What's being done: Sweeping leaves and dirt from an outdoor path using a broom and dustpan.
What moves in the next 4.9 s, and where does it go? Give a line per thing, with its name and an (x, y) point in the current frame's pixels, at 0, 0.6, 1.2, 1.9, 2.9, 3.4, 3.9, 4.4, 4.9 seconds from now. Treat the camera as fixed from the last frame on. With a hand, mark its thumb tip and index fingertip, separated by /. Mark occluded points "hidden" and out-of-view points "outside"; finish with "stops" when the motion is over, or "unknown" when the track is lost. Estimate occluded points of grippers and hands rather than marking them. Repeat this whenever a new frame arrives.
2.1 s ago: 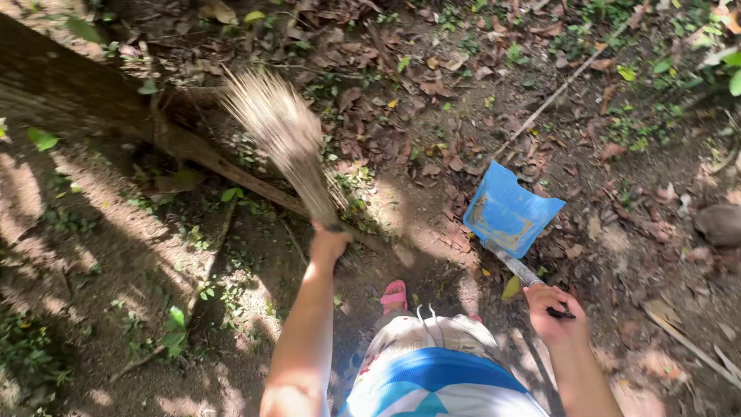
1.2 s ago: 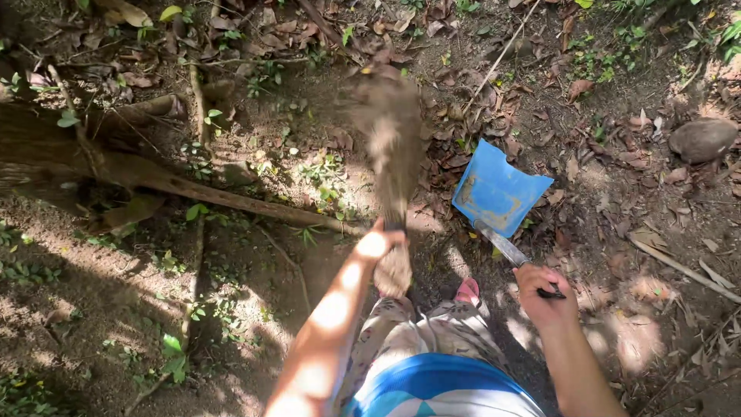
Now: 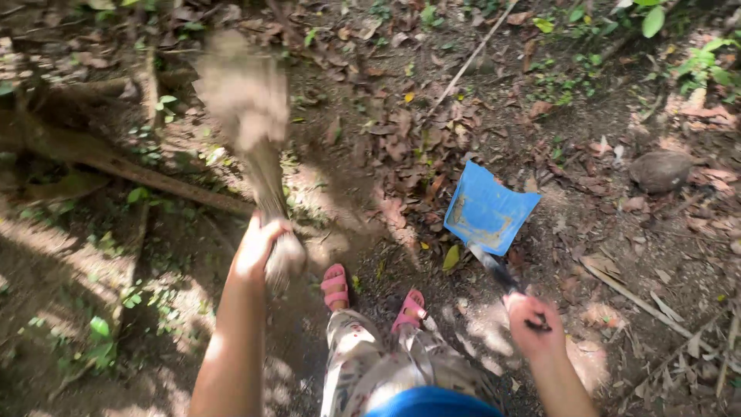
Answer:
stick broom: (257, 156) (338, 223) (364, 252) (384, 276) (357, 246) (101, 91) (97, 75) outside outside
blue dustpan with black handle: (489, 215) (502, 232) (491, 216) (483, 220) (469, 162) (347, 81) (280, 49) (318, 59) (323, 73)
left hand: (280, 221)/(276, 211) (307, 316)/(308, 284) (348, 333)/(350, 306) (379, 334)/(383, 318) (353, 325)/(352, 296) (162, 197)/(133, 168) (122, 151)/(119, 140) (25, 81)/(22, 84) outside
right hand: (534, 299)/(509, 290) (549, 292)/(549, 295) (543, 283)/(510, 276) (540, 280)/(506, 276) (497, 218)/(475, 214) (384, 151)/(367, 154) (324, 125)/(304, 126) (342, 137)/(328, 139) (335, 127)/(322, 131)

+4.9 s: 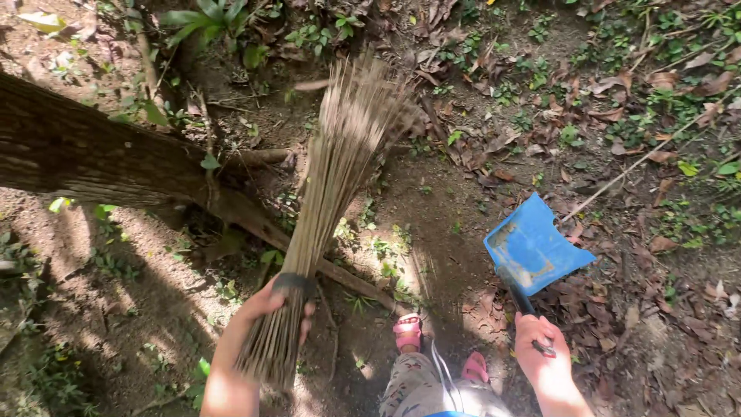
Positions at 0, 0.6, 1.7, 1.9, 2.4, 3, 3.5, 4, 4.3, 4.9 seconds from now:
stick broom: (322, 208) (235, 57) (371, 191) (413, 238) (353, 141) (353, 187) (365, 218) (415, 240) (454, 266) (491, 252)
blue dustpan with black handle: (534, 253) (534, 246) (550, 258) (545, 273) (556, 270) (567, 276) (588, 298) (578, 289) (591, 294) (610, 336)
left hand: (282, 296)/(301, 269) (266, 143)/(243, 118) (396, 280)/(362, 249) (389, 346)/(384, 299) (390, 215)/(352, 194) (353, 297)/(336, 253) (333, 319)/(325, 280) (425, 318)/(400, 279) (412, 365)/(407, 313) (455, 328)/(447, 293)
right hand: (542, 314)/(522, 308) (545, 340)/(523, 330) (553, 340)/(530, 327) (550, 338)/(532, 332) (557, 362)/(535, 348) (570, 363)/(546, 346) (578, 364)/(559, 354) (584, 370)/(557, 354) (588, 371)/(557, 350) (604, 413)/(574, 391)

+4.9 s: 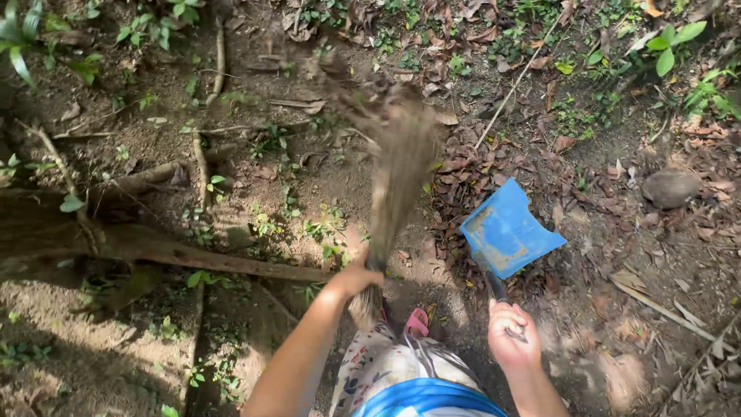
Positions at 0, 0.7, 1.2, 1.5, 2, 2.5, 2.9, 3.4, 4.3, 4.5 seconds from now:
stick broom: (394, 197) (304, 152) (412, 250) (288, 230) (429, 310) (354, 262) (431, 310) (291, 154) outside outside
blue dustpan with black handle: (508, 236) (534, 242) (538, 263) (540, 257) (554, 275) (579, 295) (554, 255) (480, 171) (439, 34) (453, 49)
left hand: (378, 280)/(368, 250) (354, 215)/(319, 197) (376, 340)/(369, 294) (349, 309)/(315, 286) (396, 394)/(391, 351) (402, 308)/(378, 293) (417, 397)/(401, 352) (333, 297)/(296, 241) outside outside
right hand: (517, 306)/(493, 296) (543, 351)/(516, 332) (548, 334)/(520, 318) (556, 338)/(526, 320) (567, 347)/(537, 330) (590, 363)/(562, 347) (561, 306)/(535, 292) (506, 237)/(479, 230) (456, 118)/(433, 121) (461, 120)/(439, 123)

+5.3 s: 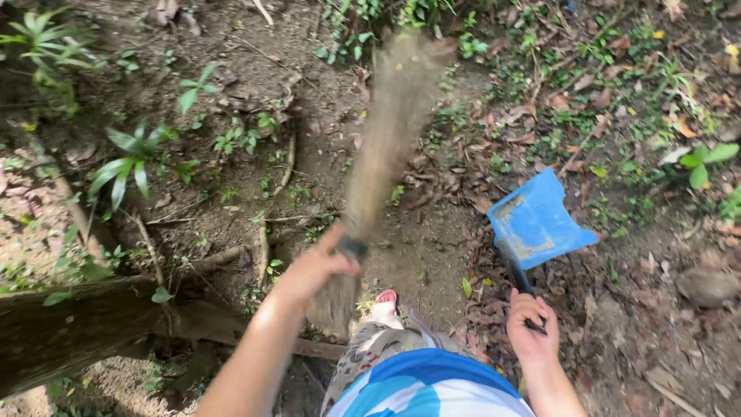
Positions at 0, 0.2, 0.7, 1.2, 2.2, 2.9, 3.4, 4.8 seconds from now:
stick broom: (373, 174) (291, 113) (405, 238) (333, 210) (440, 275) outside (99, 50) (285, 57)
blue dustpan with black handle: (536, 227) (542, 237) (554, 260) (523, 220) (537, 193) (486, 108) (467, 114) (482, 129)
left hand: (356, 269)/(349, 226) (344, 188)/(323, 160) (365, 295)/(367, 267) (367, 280)/(345, 258) (439, 359)/(418, 310) (138, 79)/(118, 56) (71, 134)/(74, 115) (251, 117)/(273, 108)
right hand: (542, 297)/(518, 285) (548, 316)/(524, 302) (552, 317)/(530, 304) (541, 293)/(515, 281) (564, 239)/(539, 236) (507, 164)/(483, 161) (475, 151)/(458, 155) (492, 176)/(472, 174)

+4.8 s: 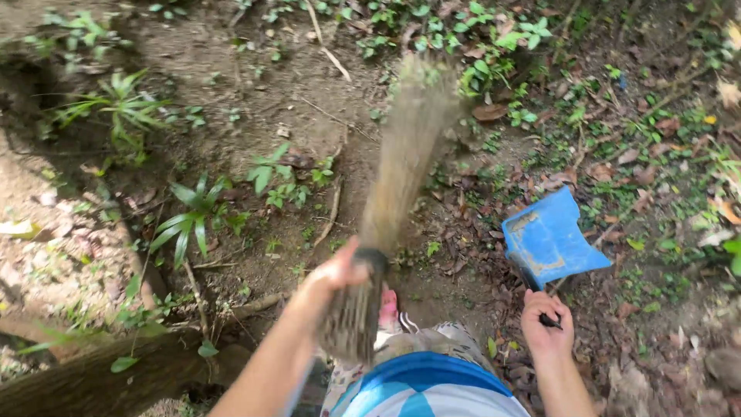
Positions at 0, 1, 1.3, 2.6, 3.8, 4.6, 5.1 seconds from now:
stick broom: (388, 203) (403, 297) (389, 259) (361, 254) (440, 186) (509, 204) (545, 369)
blue dustpan with black handle: (550, 244) (584, 339) (600, 363) (568, 328) (614, 374) outside outside
left hand: (359, 271)/(367, 240) (435, 398)/(397, 351) (418, 307)/(408, 283) (413, 296)/(390, 278) (423, 284)/(411, 239) (509, 283)/(483, 244) outside/(497, 369)
right hand: (559, 297)/(535, 285) (601, 395)/(571, 377) outside/(591, 403) (606, 387)/(570, 370) outside outside outside

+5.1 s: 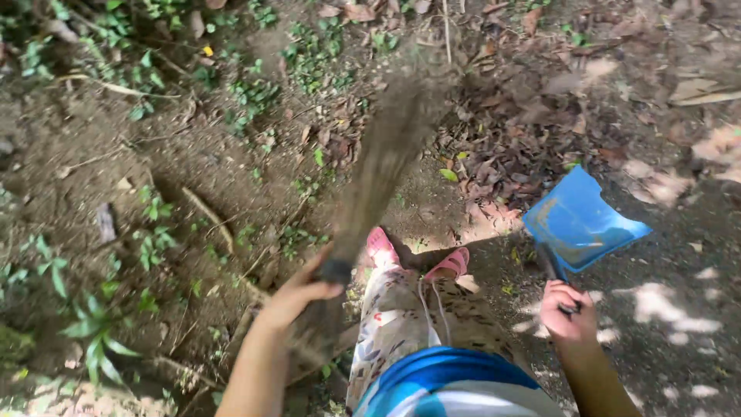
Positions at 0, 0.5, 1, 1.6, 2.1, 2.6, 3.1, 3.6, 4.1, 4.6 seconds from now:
stick broom: (361, 208) (359, 209) (312, 155) (406, 204) outside (390, 58) (386, 3) (344, 87) (478, 177) (636, 285)
blue dustpan with black handle: (579, 227) (578, 207) (608, 209) (621, 205) (621, 118) (620, 100) (638, 129) (655, 193) (679, 262) (720, 365)
left hand: (335, 291)/(335, 244) (409, 270)/(386, 262) (342, 224)/(317, 198) (385, 282)/(373, 254) (322, 99)/(275, 85) (339, 118)/(331, 103) (398, 84)/(378, 75) (335, 184)/(320, 160) (484, 239)/(451, 216) (607, 313)/(603, 316)
right hand: (584, 288)/(567, 281) (594, 285)/(566, 277) (614, 286)/(585, 275) (618, 263)/(610, 265) (624, 215)/(592, 206) (606, 176)/(587, 171) (611, 215)/(593, 205) (641, 262)/(623, 248) (657, 336)/(649, 336) (685, 408)/(680, 401)

